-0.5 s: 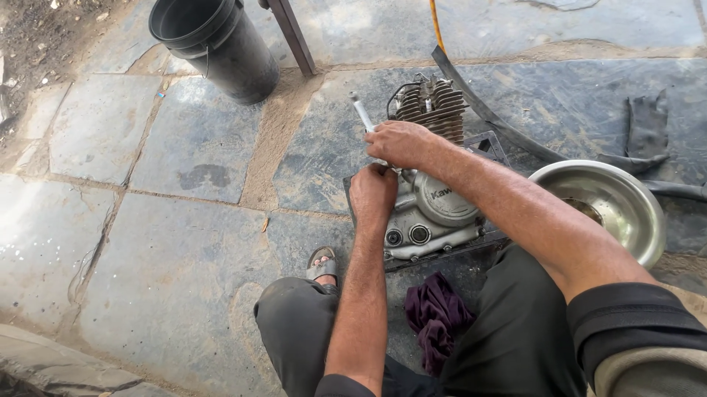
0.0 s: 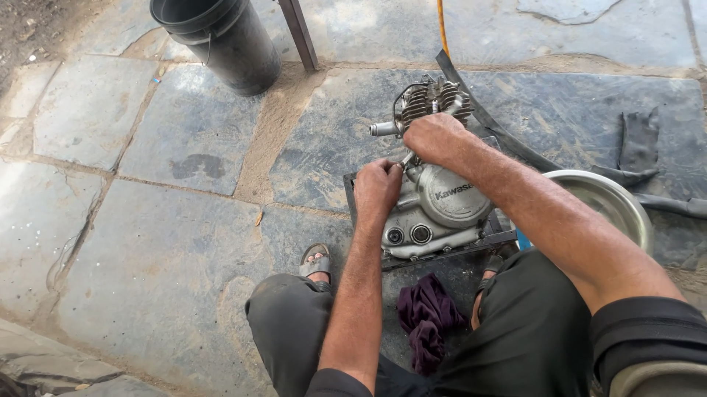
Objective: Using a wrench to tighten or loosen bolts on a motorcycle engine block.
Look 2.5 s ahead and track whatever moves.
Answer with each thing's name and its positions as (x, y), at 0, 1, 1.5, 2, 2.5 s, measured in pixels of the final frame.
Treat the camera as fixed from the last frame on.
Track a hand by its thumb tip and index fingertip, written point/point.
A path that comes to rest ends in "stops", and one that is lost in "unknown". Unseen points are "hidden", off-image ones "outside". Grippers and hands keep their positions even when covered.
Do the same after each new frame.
silver wrench: (422, 137) (423, 138) (405, 119) (395, 118) (407, 126)
right hand: (422, 147)/(419, 150) (431, 144)/(427, 147) (405, 134)/(406, 133) (402, 137)/(396, 133) (415, 148)/(405, 145)

